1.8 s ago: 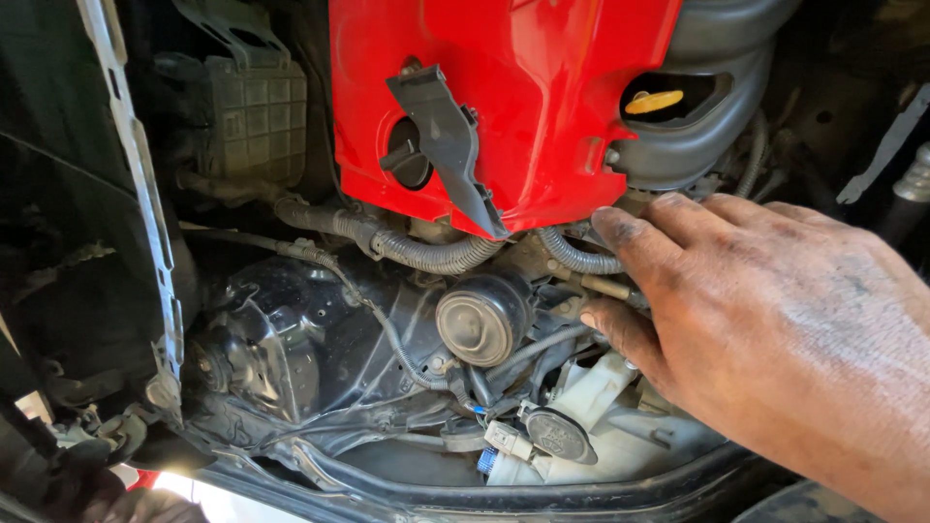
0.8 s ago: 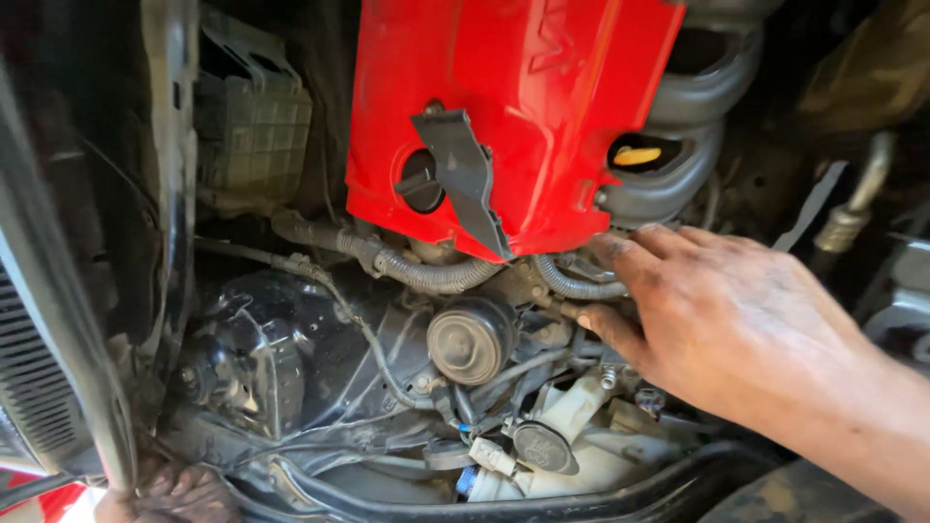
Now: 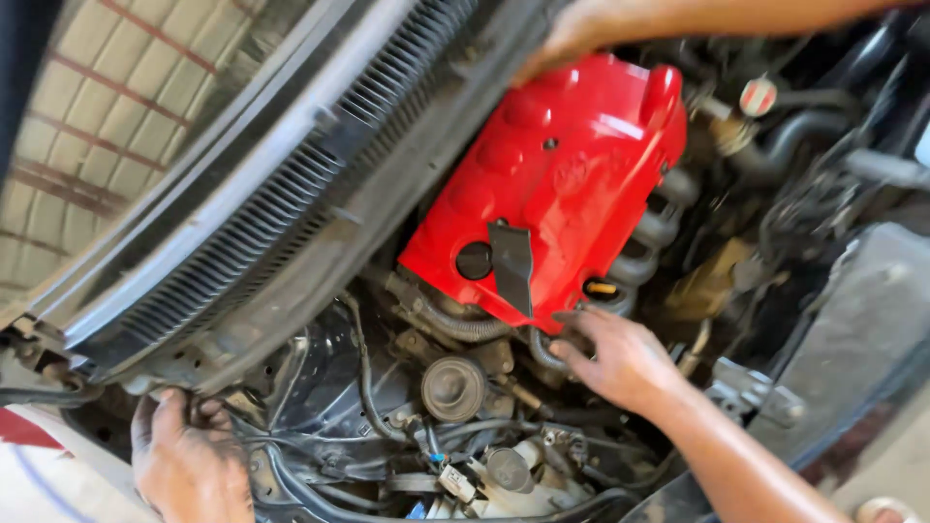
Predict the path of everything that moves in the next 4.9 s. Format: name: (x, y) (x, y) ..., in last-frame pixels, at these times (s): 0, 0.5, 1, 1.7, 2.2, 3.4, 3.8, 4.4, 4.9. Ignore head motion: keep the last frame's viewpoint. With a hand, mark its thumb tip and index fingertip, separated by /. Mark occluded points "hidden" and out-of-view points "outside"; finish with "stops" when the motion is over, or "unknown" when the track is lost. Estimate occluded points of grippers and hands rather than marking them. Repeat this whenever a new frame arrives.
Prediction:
long black plastic vented cowl panel: (346, 163) (388, 148) (401, 143) (353, 151) (373, 142) (392, 141) (379, 137) (364, 145) (353, 160)
left hand: (176, 396)/(160, 394) (177, 377)/(163, 367) (191, 372)/(181, 369) (191, 389)/(111, 387) (231, 389)/(141, 370) (208, 344)/(143, 361) (201, 349)/(146, 364) (185, 358)/(117, 372) (167, 374)/(122, 388)
right hand: (554, 350)/(561, 323) (430, 156)/(438, 166) (459, 151)/(474, 151) (414, 159)/(439, 158) (439, 154)/(464, 149) (438, 155)/(458, 153) (437, 159)/(460, 155) (442, 165)/(465, 157) (427, 168)/(444, 161)

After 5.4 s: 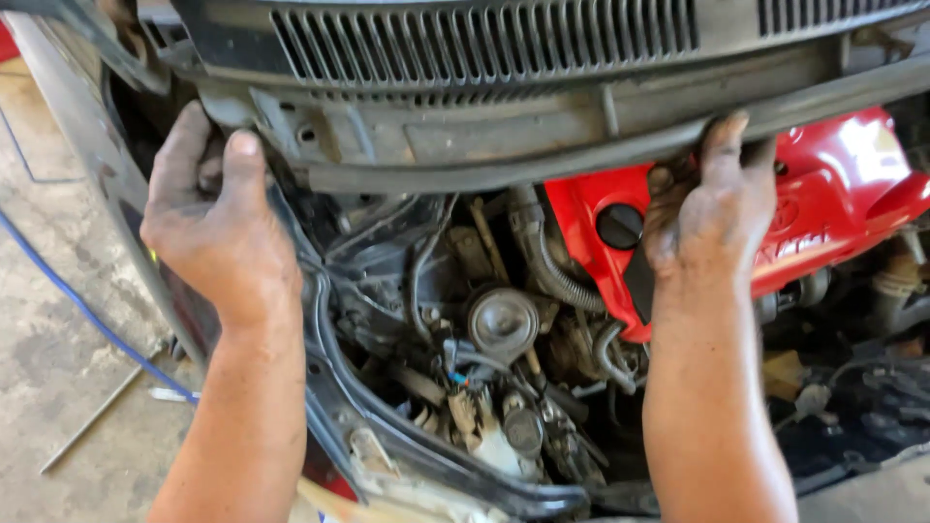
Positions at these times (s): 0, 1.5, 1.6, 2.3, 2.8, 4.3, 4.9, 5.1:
long black plastic vented cowl panel: (727, 44) (612, 85) (609, 79) (710, 53) (663, 58) (645, 15) (672, 30) (673, 30)
right hand: (740, 121)/(731, 117) (818, 67)/(786, 111) (780, 85)/(772, 96) (695, 77)/outside (737, 199)/(748, 182) (759, 369)/(747, 342) (758, 374)/(741, 344) (757, 372)/(739, 343)

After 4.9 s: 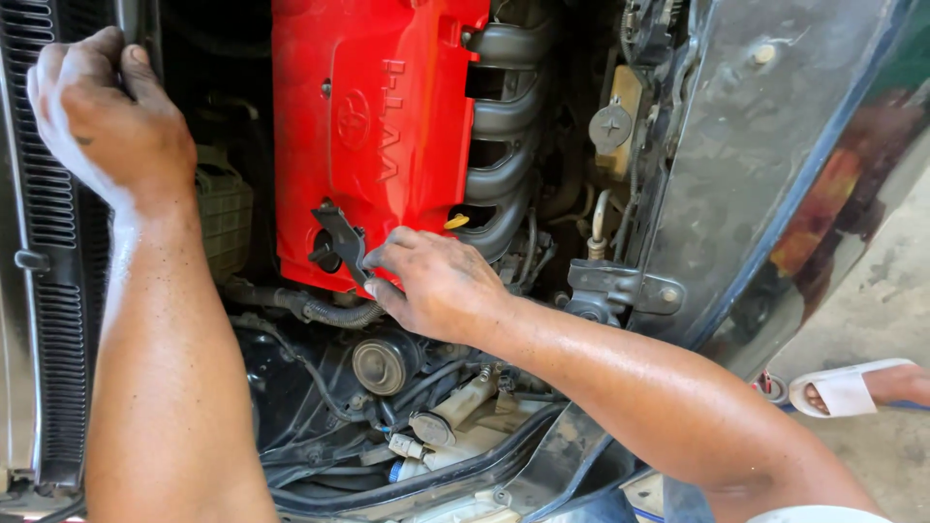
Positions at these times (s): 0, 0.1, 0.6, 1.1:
long black plastic vented cowl panel: (76, 264) (75, 265) (102, 275) (102, 275)
left hand: (136, 55)/(116, 34) (158, 62)/(131, 43) (183, 236)/(138, 214) (289, 460)/(276, 457)
right hand: (369, 285)/(368, 265) (367, 285)/(367, 264) (378, 285)/(376, 267) (402, 273)/(400, 239)

